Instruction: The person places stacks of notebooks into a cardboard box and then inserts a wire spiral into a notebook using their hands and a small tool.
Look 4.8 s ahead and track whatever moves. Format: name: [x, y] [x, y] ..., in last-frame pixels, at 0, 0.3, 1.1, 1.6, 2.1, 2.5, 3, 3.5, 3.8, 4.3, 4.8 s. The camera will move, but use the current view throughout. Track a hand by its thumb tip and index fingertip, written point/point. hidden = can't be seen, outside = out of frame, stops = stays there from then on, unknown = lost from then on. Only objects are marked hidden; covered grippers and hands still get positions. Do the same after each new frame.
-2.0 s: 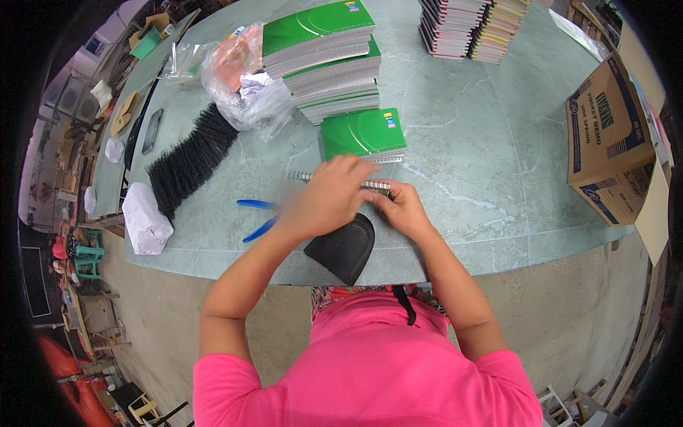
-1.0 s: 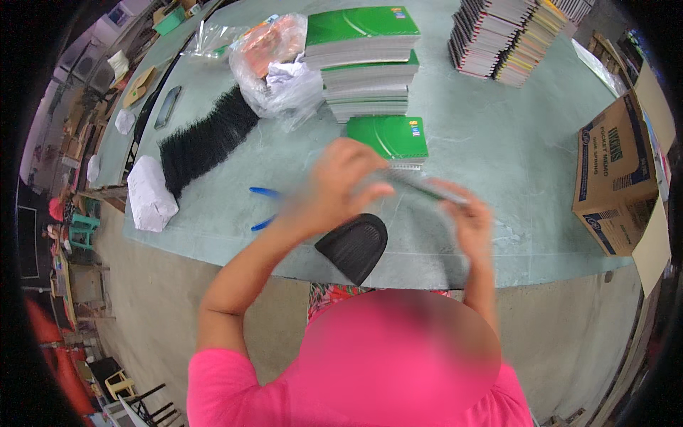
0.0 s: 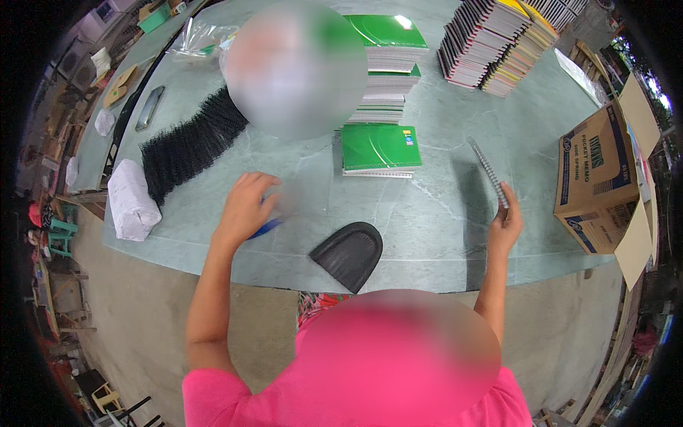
green notebook: [490, 176] [491, 186] [490, 191] stops
green notebook: [380, 147] [380, 147] [376, 148] [384, 196] [373, 190] [372, 193] [377, 194] [377, 197] [380, 193] stops
black rubber pad: [349, 254] [349, 254] [349, 254] [349, 254] [349, 254] [349, 254] [349, 254] [349, 254] [349, 254] [340, 224] [359, 223]
black wire spiral: hidden hidden hidden hidden [213, 155] [312, 197] [320, 192] [312, 195] [315, 191] [319, 177] [334, 173]
left hand: [276, 199]/[276, 185] [241, 169]/[237, 167] [198, 156]/[187, 163] [191, 150]/[179, 154] [213, 148]/[223, 141] [330, 196]/[329, 187] [333, 191]/[324, 184] [323, 202]/[318, 191] [328, 211]/[320, 197] [327, 205]/[333, 182] [345, 195]/[354, 175]
right hand: [497, 211]/[501, 184] [479, 210]/[480, 185] [391, 165]/[385, 149] [385, 201]/[383, 192] [360, 193]/[361, 185] [355, 194]/[352, 184] [355, 195]/[353, 190] [344, 196]/[348, 184] [344, 194]/[345, 180] [391, 202]/[390, 190] [390, 203]/[387, 192]

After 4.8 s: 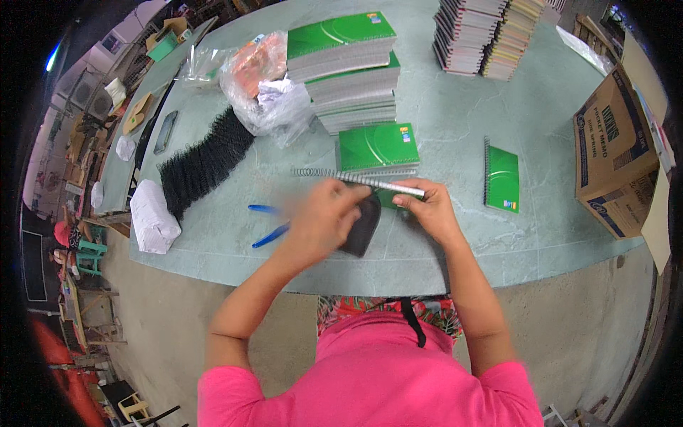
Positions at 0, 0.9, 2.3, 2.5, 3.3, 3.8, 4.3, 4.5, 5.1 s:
green notebook: [386, 192] [375, 195] [380, 199] [379, 200] [500, 180] [497, 170] [504, 179] stops
green notebook: [378, 146] [378, 146] [378, 146] [378, 146] [378, 146] [378, 146] [372, 150] [379, 195] [379, 201]
black rubber pad: [357, 222] [378, 269] [373, 268] stops
black wire spiral: [336, 176] [371, 186] [373, 192] [375, 196] [522, 185] stops
left hand: [343, 196]/[349, 175] [385, 250]/[388, 234] [408, 205]/[409, 193] [405, 203]/[406, 191] [417, 222]/[423, 207] [348, 215]/[349, 204] [216, 168]/[213, 174] [224, 164]/[214, 174] [185, 158]/[180, 161]
right hand: [395, 201]/[391, 190] [386, 203]/[381, 190] [400, 204]/[401, 198] [399, 204]/[400, 198] [516, 180]/[520, 177] [483, 163]/[492, 144] [405, 168]/[389, 154] [402, 194]/[386, 182] [388, 199]/[378, 188]

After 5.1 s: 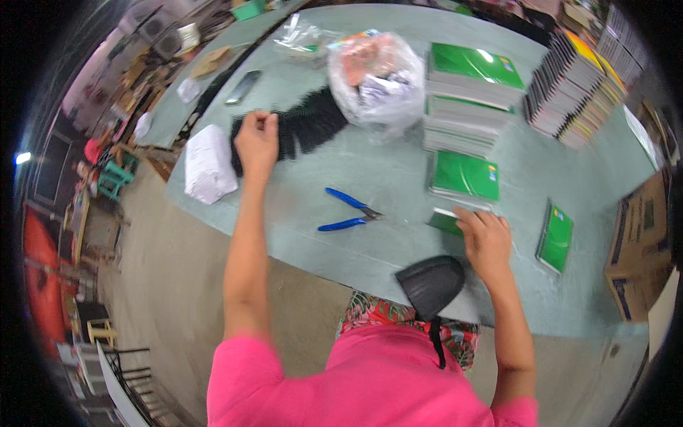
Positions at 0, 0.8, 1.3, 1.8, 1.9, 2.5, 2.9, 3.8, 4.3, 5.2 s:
green notebook: [457, 224] [451, 225] [450, 215] [453, 218] [455, 218] [464, 224] [465, 224] [473, 220] [472, 222] [459, 218]
black rubber pad: [431, 284] [431, 284] [431, 284] [431, 284] [431, 284] [431, 284] [431, 284] [434, 202] [442, 206] [445, 268]
black wire spiral: [263, 130] [328, 154] [369, 185] [411, 204] [413, 203] [410, 208] [416, 206] [419, 179] [445, 202] [456, 208]
left hand: [274, 117]/[266, 118] [312, 166]/[303, 164] [370, 180]/[375, 172] [416, 211]/[414, 204] [415, 212]/[415, 207] [406, 216]/[406, 204] [416, 217]/[418, 205] [423, 199]/[436, 175] [433, 202]/[448, 184] [453, 247]/[466, 231]
right hand: [464, 225]/[460, 212] [456, 226]/[451, 216] [447, 215]/[447, 204] [445, 220]/[443, 209] [446, 220]/[445, 211] [430, 217]/[437, 204] [433, 218]/[436, 203] [472, 225]/[475, 216] [468, 227]/[469, 218] [460, 230]/[457, 215]

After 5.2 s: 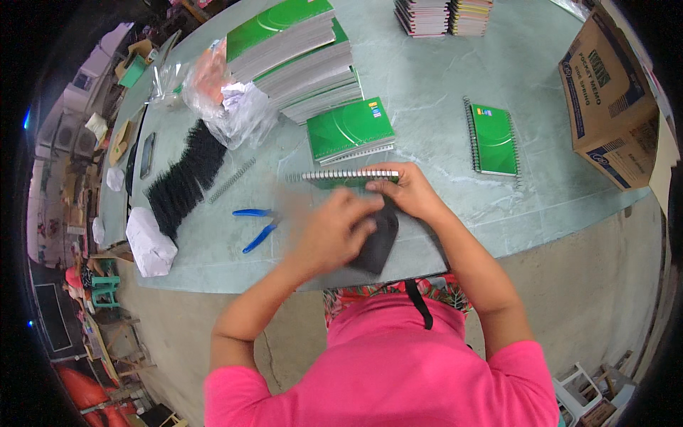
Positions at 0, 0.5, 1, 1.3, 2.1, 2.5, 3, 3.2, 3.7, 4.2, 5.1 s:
green notebook: [352, 179] [358, 177] [346, 177] [348, 181] [490, 140] stops
green notebook: [350, 128] [350, 128] [350, 128] [350, 128] [350, 128] [350, 128] [344, 127] [351, 171] [353, 172] [352, 176] [346, 172]
black rubber pad: [369, 235] [356, 229] stops
black wire spiral: [336, 175] [346, 175] [338, 172] [344, 176] [471, 136] stops
black wire spiral: [232, 180] [232, 180] [232, 180] [232, 180] [232, 180] [234, 178] [223, 182] [217, 194] [302, 197] [299, 224] [279, 182]
left hand: [363, 212]/[367, 189] [349, 183]/[348, 162] [388, 183]/[393, 171] [389, 183]/[389, 173] [330, 183]/[327, 169] [232, 184]/[225, 176] [211, 199]/[206, 194] [216, 172]/[210, 155] [319, 183]/[315, 185] [309, 170]/[317, 190] [318, 191]/[306, 178]
right hand: [370, 186]/[359, 173] [370, 183]/[364, 176] [375, 187]/[370, 184] [377, 188]/[370, 181] [478, 174]/[481, 145] [409, 152]/[401, 126] [369, 148]/[355, 135] [371, 166]/[363, 158] [359, 176]/[348, 164] [360, 176]/[349, 169] [348, 171]/[345, 154]

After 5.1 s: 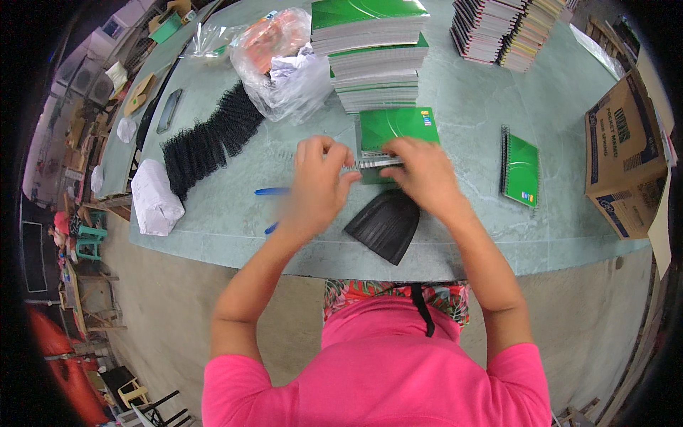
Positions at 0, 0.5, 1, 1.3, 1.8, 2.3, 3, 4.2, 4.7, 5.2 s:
green notebook: [390, 169] [400, 160] [408, 166] [408, 163] [402, 165] [412, 162] [401, 163] [522, 171] stops
black rubber pad: [385, 224] [359, 186] [381, 191] [389, 187] [403, 192] [399, 250] stops
black wire spiral: [326, 162] [327, 147] [359, 144] [368, 147] [392, 154] [417, 154] [405, 157] [547, 180] [539, 175] [541, 174]
left hand: [359, 180]/[351, 165] [347, 185]/[351, 155] [367, 173]/[373, 148] [373, 175]/[380, 152] [397, 180]/[400, 158] [415, 181]/[418, 160] [432, 176]/[434, 160] [475, 224]/[500, 200] [418, 209]/[426, 187] [389, 204]/[393, 187]
right hand: [391, 168]/[393, 151] [415, 169]/[413, 158] [415, 173]/[414, 163] [411, 175]/[410, 165] [413, 178]/[405, 162] [414, 169]/[406, 157] [412, 175]/[410, 171] [534, 156]/[533, 147] [534, 161]/[538, 158] [422, 151]/[418, 127]

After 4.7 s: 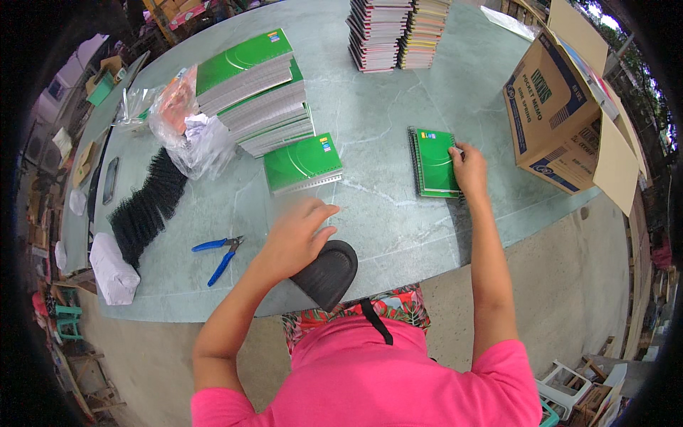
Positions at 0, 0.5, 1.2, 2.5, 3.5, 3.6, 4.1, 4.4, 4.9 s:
green notebook: [302, 161] [302, 161] [300, 163] [299, 209] [310, 209] [312, 210] [315, 210] [312, 206] [318, 197]
black rubber pad: [328, 273] [328, 273] [328, 273] [328, 273] [328, 273] [328, 273] [328, 273] [329, 277] [275, 223]
black wire spiral: hidden hidden hidden [230, 211] [254, 225] [255, 223] [255, 222] [248, 215] [247, 197]
left hand: [332, 233]/[335, 211] [304, 235]/[304, 218] [165, 214]/[157, 217] [224, 214]/[226, 198] [267, 228]/[262, 213] [266, 233]/[263, 217] [265, 228]/[260, 221] [322, 272]/[326, 248] [271, 224]/[273, 205]
right hand: [453, 151]/[458, 146] [330, 176]/[319, 155] [327, 181]/[313, 172] [299, 207]/[294, 198] [299, 212]/[293, 205] [298, 214]/[293, 205] [277, 220]/[274, 206] [335, 201]/[333, 191] [332, 204]/[329, 194]

